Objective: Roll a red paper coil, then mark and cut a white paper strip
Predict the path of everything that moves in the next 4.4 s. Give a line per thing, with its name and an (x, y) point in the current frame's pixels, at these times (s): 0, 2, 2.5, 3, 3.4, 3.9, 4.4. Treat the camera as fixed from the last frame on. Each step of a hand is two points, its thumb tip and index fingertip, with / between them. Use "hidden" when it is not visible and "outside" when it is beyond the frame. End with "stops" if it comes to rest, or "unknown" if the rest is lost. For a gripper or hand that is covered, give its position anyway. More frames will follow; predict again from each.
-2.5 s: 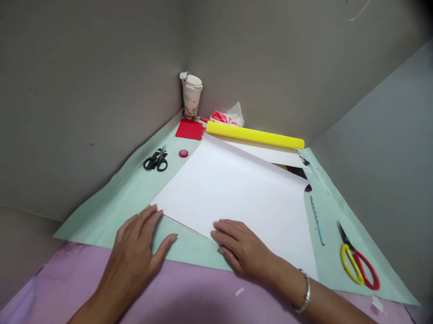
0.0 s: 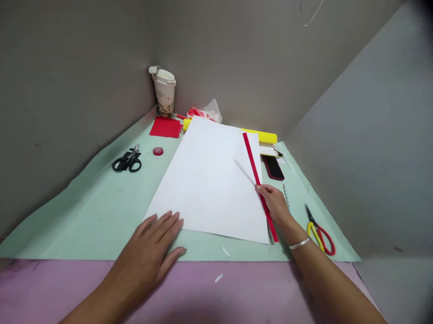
red and white paper strip: (259, 186) (213, 234) (214, 235) (210, 232) (210, 233) stops
left hand: (182, 249)/(185, 224) (176, 300)/(182, 273) (178, 254)/(180, 228) (180, 254)/(178, 230) (181, 256)/(180, 229) (181, 257)/(180, 230) (179, 256)/(177, 233)
right hand: (256, 187)/(255, 189) (236, 241)/(219, 231) (245, 237)/(230, 229) (251, 236)/(243, 229) (253, 240)/(245, 230) (253, 240)/(246, 234) (255, 242)/(249, 238)

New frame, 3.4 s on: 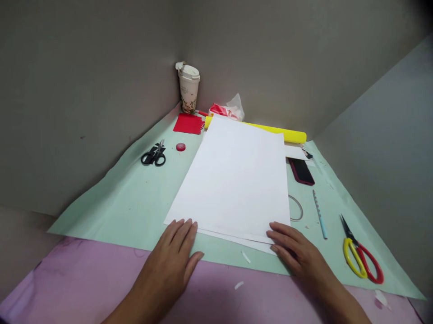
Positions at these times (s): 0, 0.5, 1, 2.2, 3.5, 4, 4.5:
right hand: (276, 246)/(267, 234) (277, 247)/(269, 239) (279, 249)/(272, 244) (279, 248)/(273, 242) (279, 252)/(268, 243) (281, 254)/(269, 245) (285, 255)/(268, 248)

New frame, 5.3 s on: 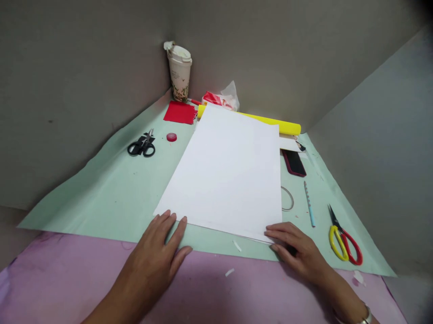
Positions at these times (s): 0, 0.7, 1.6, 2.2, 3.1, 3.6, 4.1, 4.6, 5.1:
red and white paper strip: (224, 227) (224, 226) (225, 229) (226, 228) (226, 229) (227, 229) (228, 229) (229, 231) (246, 236)
light blue pencil: (309, 203) (309, 203) (309, 203) (309, 203) (309, 203) (309, 203) (309, 202) (306, 206) (210, 220)
left hand: (187, 243)/(186, 221) (188, 243)/(189, 220) (186, 245)/(186, 221) (185, 246)/(181, 222) (184, 248)/(179, 219) stops
right hand: (275, 245)/(266, 235) (278, 246)/(269, 238) (280, 250)/(269, 242) (280, 249)/(270, 242) (285, 249)/(276, 242) (299, 230)/(291, 223) (309, 205)/(309, 197) (309, 220)/(299, 191) (205, 226)/(204, 231)

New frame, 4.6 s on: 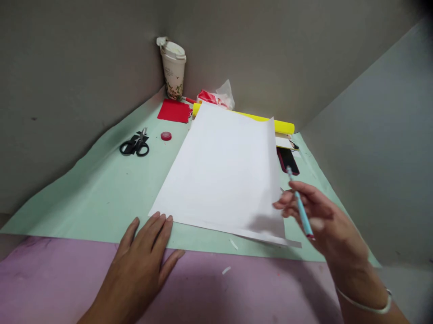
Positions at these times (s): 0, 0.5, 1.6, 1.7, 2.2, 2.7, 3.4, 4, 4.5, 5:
red and white paper strip: (226, 230) (242, 234) (214, 227) (209, 225) (232, 232) stops
light blue pencil: (300, 203) (207, 220) (201, 209) (196, 202) (188, 204) (187, 205) (185, 206) (187, 207) (190, 208) (195, 208)
right hand: (303, 217)/(293, 189) (202, 226)/(201, 231) (204, 197)/(182, 207) (182, 197)/(180, 204) (171, 205)/(171, 210) (170, 206)/(170, 211) (171, 209)/(168, 212) (172, 209)/(169, 213) (174, 210)/(173, 214) (180, 209)/(179, 214)

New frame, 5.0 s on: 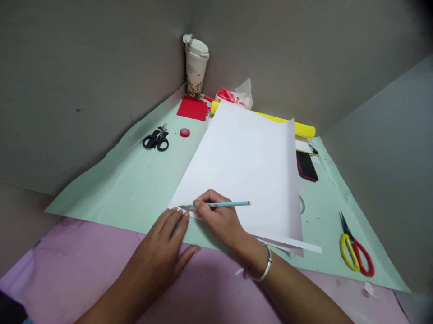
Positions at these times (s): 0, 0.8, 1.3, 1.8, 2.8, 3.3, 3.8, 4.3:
red and white paper strip: (249, 232) (252, 232) (257, 234) (261, 235) (269, 236) (224, 223) stops
light blue pencil: (214, 205) (221, 207) (228, 210) (233, 211) (242, 214) (247, 216) (252, 218) (252, 217)
left hand: (197, 244)/(190, 216) (197, 243)/(191, 216) (197, 241)/(192, 215) (199, 242)/(192, 216) (196, 240)/(199, 216) stops
right hand: (198, 204)/(197, 209) (204, 207)/(204, 212) (210, 209)/(210, 214) (215, 210)/(215, 216) (225, 214)/(225, 219) (229, 215)/(230, 220) (234, 218)/(234, 223) (234, 217)/(235, 222)

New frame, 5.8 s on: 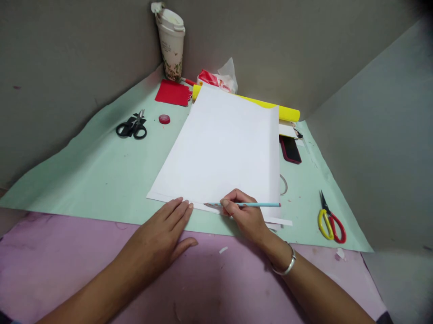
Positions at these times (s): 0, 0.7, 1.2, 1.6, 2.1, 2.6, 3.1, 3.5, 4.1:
light blue pencil: (242, 204) (243, 205) (246, 205) (249, 206) (254, 209) stops
left hand: (196, 235)/(193, 208) (199, 235)/(198, 208) (198, 235)/(200, 208) (199, 233)/(200, 208) (200, 235)/(200, 208) (203, 234)/(203, 210) (207, 238)/(211, 211) stops
right hand: (224, 204)/(224, 209) (225, 204)/(225, 209) (228, 205)/(228, 210) (231, 206)/(231, 210) (235, 206)/(236, 211) (236, 206)/(237, 212) (236, 206)/(237, 211) (237, 206)/(235, 211) (235, 204)/(233, 209)

